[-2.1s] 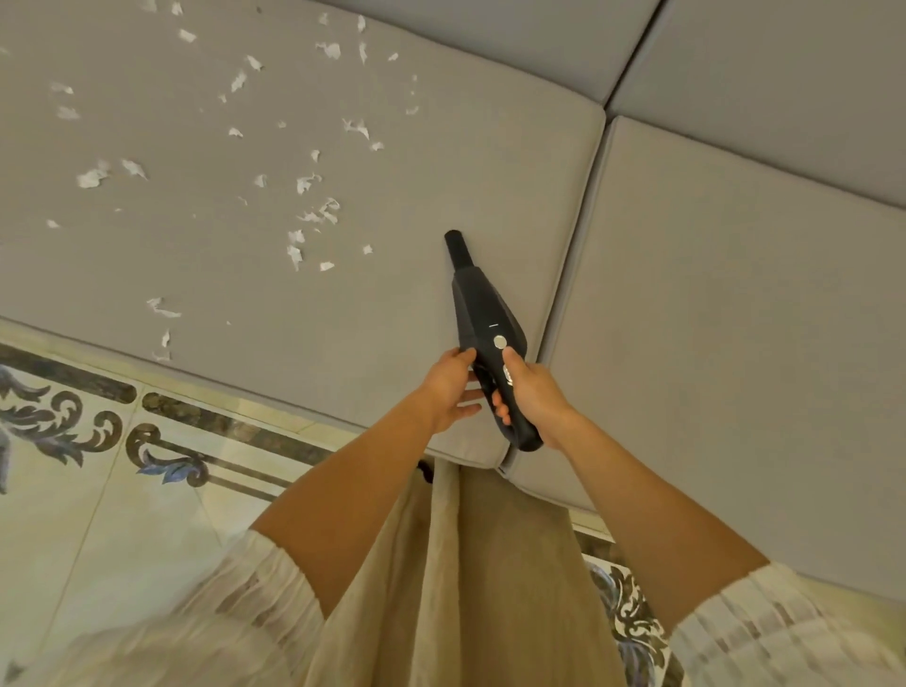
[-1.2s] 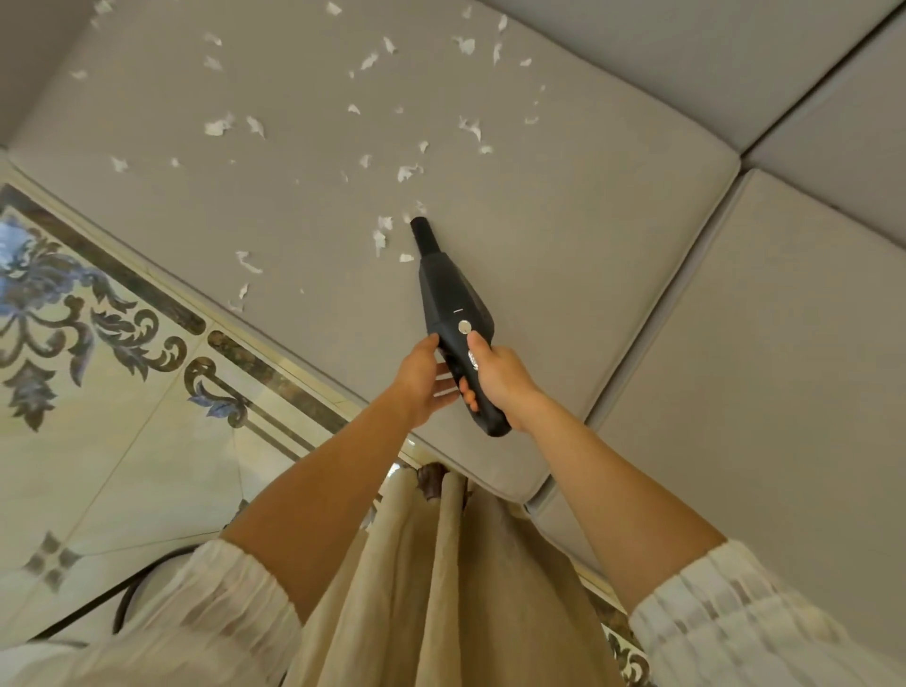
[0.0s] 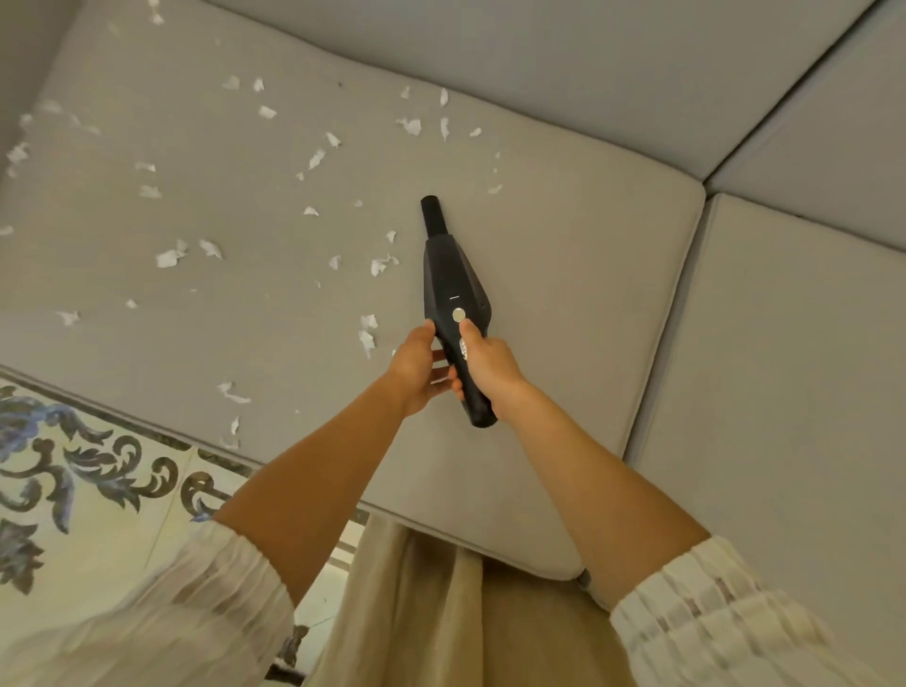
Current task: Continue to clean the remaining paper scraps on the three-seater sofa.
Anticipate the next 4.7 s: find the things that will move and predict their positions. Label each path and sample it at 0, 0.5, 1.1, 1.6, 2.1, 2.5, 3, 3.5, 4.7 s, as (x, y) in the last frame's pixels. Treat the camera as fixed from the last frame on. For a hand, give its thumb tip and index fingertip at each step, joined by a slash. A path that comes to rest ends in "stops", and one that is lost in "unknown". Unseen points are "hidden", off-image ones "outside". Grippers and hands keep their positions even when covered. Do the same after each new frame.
black handheld vacuum body with handle: (463, 344) (487, 334) (441, 224) (411, 229) (449, 307) (486, 412) (481, 510) (447, 546) (226, 586)
black vacuum dust cup with nozzle: (443, 261) (483, 244) (425, 146) (390, 151) (429, 230) (457, 333) (443, 423) (405, 450) (170, 508)
left hand: (430, 321)/(453, 329) (458, 303)/(472, 309) (409, 211)/(422, 214) (379, 214)/(397, 231) (418, 284)/(432, 303) (454, 380)/(467, 399) (451, 465)/(466, 487) (420, 498)/(430, 513) (199, 543)/(222, 557)
right hand: (463, 318)/(450, 354) (495, 309)/(467, 348) (446, 195)/(417, 239) (409, 195)/(399, 241) (448, 277)/(430, 325) (481, 384)/(462, 436) (479, 484)/(460, 538) (444, 523)/(424, 575) (203, 568)/(197, 620)

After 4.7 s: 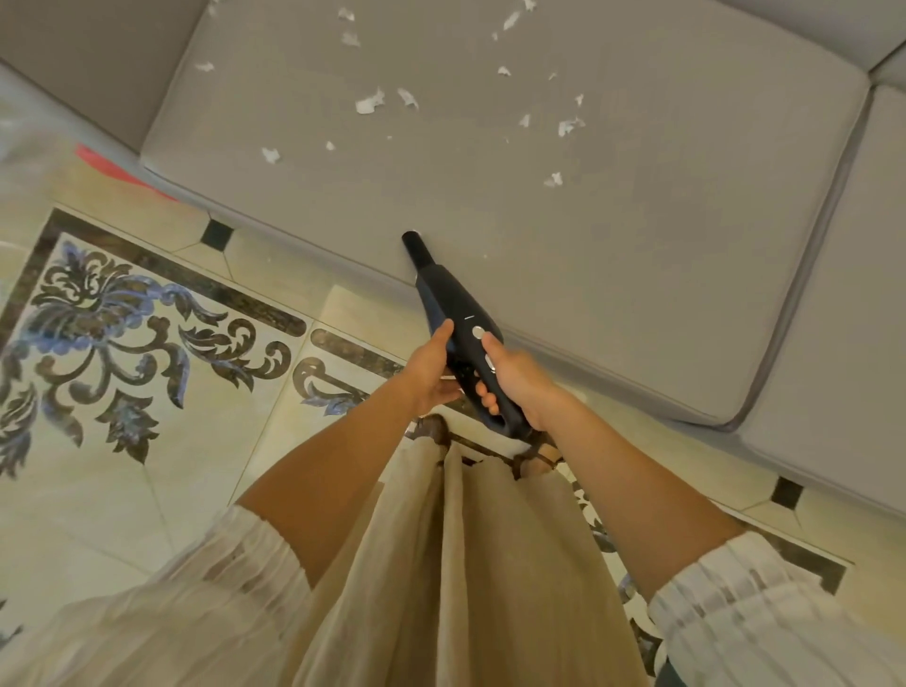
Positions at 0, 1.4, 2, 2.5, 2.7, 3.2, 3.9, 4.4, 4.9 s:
black handheld vacuum body with handle: (486, 360) (537, 339) (604, 270) (640, 204) (643, 183) (622, 147) (630, 213) (514, 185) (440, 160)
black vacuum dust cup with nozzle: (439, 288) (533, 257) (594, 188) (621, 121) (620, 104) (589, 80) (566, 152) (455, 123) (379, 104)
left hand: (455, 326)/(462, 349) (523, 295)/(530, 325) (586, 228)/(596, 256) (616, 167)/(622, 194) (616, 149)/(621, 178) (588, 132)/(591, 161) (584, 179)/(590, 211) (472, 152)/(482, 183) (398, 134)/(414, 164)
right hand: (482, 332)/(469, 381) (546, 315)/(512, 352) (615, 246)/(582, 285) (648, 173)/(624, 220) (648, 150)/(629, 201) (624, 115)/(610, 166) (622, 181)/(625, 230) (503, 152)/(506, 202) (423, 127)/(430, 178)

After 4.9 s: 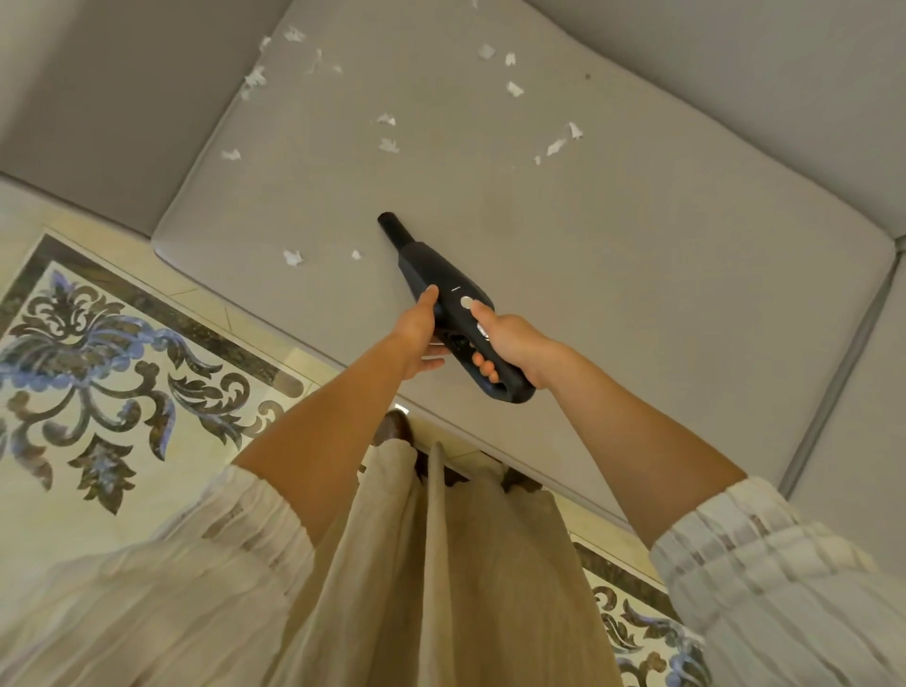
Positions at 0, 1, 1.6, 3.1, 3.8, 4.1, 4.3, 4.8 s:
black handheld vacuum body with handle: (478, 326) (439, 364) (493, 360) (335, 162) (300, 226) (339, 226) (375, 198) (379, 125)
black vacuum dust cup with nozzle: (422, 263) (380, 301) (447, 288) (280, 97) (236, 167) (288, 157) (329, 129) (327, 63)
left hand: (437, 290)/(449, 315) (397, 329)/(411, 351) (457, 316)/(469, 345) (296, 150)/(326, 167) (257, 219)/(295, 236) (295, 210)/(333, 230) (332, 180)/(370, 202) (337, 111)/(367, 134)
right hand: (467, 300)/(467, 351) (425, 338)/(429, 387) (486, 332)/(477, 382) (325, 131)/(320, 184) (278, 192)/(282, 246) (327, 195)/(322, 249) (369, 167)/(358, 221) (365, 93)/(363, 148)

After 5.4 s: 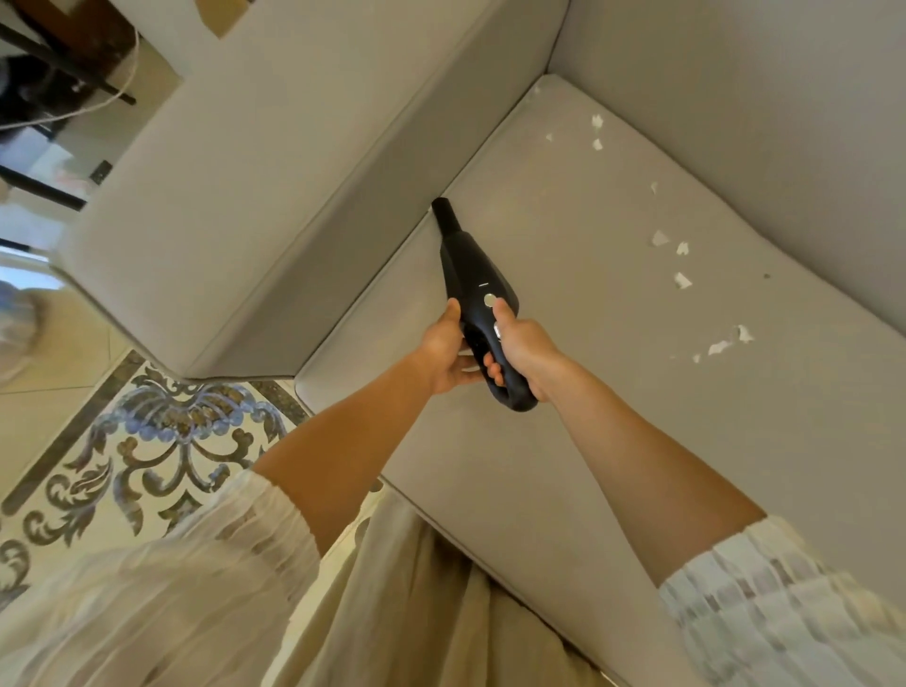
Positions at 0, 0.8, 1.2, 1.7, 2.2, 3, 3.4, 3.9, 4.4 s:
black handheld vacuum body with handle: (495, 329) (545, 274) (546, 255) (543, 271) (551, 208) (606, 267) (643, 325) (672, 396) (700, 470)
black vacuum dust cup with nozzle: (462, 255) (541, 194) (537, 170) (533, 189) (543, 127) (614, 184) (657, 244) (689, 314) (724, 388)
left hand: (458, 303)/(485, 323) (517, 233)/(534, 265) (516, 217)/(541, 247) (512, 235)/(536, 261) (523, 172)/(541, 203) (583, 225)/(598, 258) (621, 281)/(634, 316) (648, 351)/(663, 387) (678, 422)/(694, 462)
right hand: (491, 296)/(479, 350) (555, 249)/(519, 289) (557, 229)/(523, 272) (553, 245)/(522, 289) (562, 182)/(528, 225) (622, 243)/(578, 279) (660, 306)/(611, 336) (694, 374)/(641, 404) (724, 453)/(664, 473)

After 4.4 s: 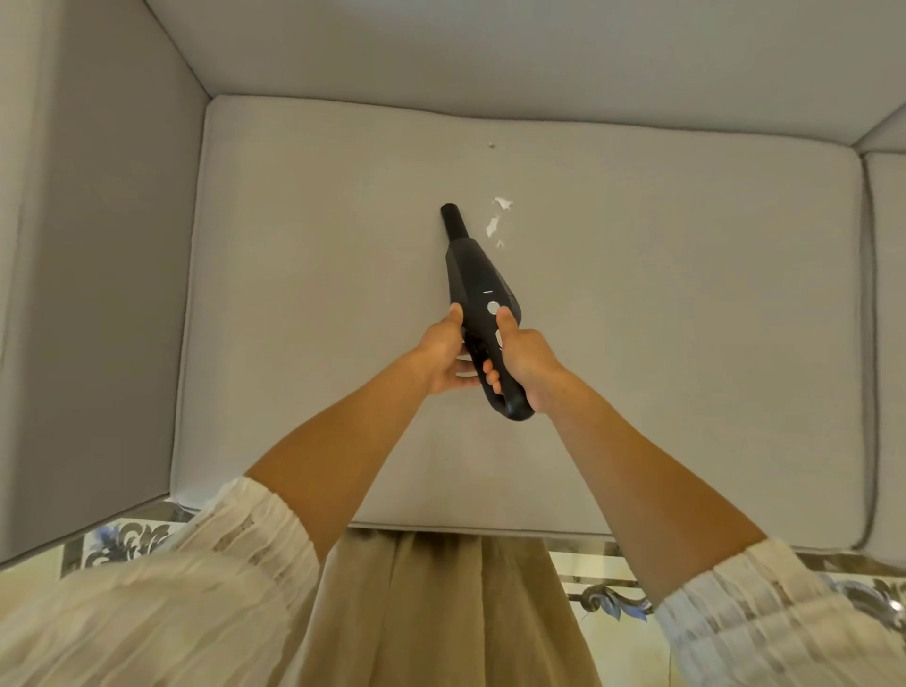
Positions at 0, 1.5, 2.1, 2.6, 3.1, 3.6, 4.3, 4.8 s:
black handheld vacuum body with handle: (498, 334) (557, 260) (559, 393) (583, 374) (467, 419) (341, 464) outside outside
black vacuum dust cup with nozzle: (467, 259) (529, 189) (525, 310) (557, 301) (429, 348) (302, 384) (564, 557) outside
left hand: (459, 309)/(488, 331) (517, 234)/(546, 257) (516, 365)/(546, 385) (542, 342)/(564, 368) (424, 386)/(452, 413) (304, 421)/(329, 456) (588, 603)/(566, 589) outside
right hand: (500, 308)/(480, 355) (561, 233)/(539, 280) (561, 365)/(542, 415) (593, 353)/(566, 400) (468, 392)/(443, 449) (325, 450)/(303, 496) outside outside

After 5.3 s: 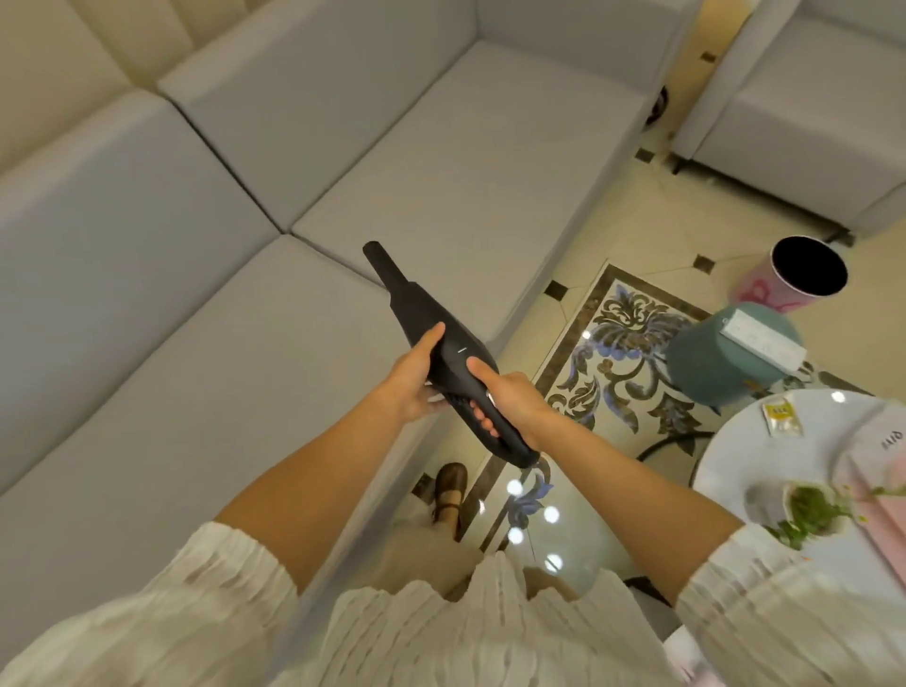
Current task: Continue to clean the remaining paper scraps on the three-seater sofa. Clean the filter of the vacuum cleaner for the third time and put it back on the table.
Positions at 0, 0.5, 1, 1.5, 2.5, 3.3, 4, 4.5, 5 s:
black handheld vacuum body with handle: (483, 391) (593, 261) (759, 150) (823, 96) (722, 228) (708, 245) (705, 246) (709, 251) (736, 225)
black vacuum dust cup with nozzle: (415, 305) (542, 176) (713, 74) (791, 31) (718, 191) (702, 207) (700, 214) (714, 211) (759, 192)
left hand: (449, 327)/(454, 346) (569, 188)/(560, 217) (730, 87)/(718, 112) (803, 42)/(785, 67) (731, 199)/(715, 208) (716, 217)/(701, 223) (716, 217)/(700, 224) (721, 205)/(719, 215) (769, 179)/(766, 195)
right hand: (469, 358)/(469, 404) (585, 218)/(581, 262) (767, 101)/(759, 147) (834, 51)/(829, 88) (726, 213)/(725, 230) (714, 228)/(710, 245) (710, 231)/(704, 244) (701, 241)/(702, 255) (758, 200)/(758, 199)

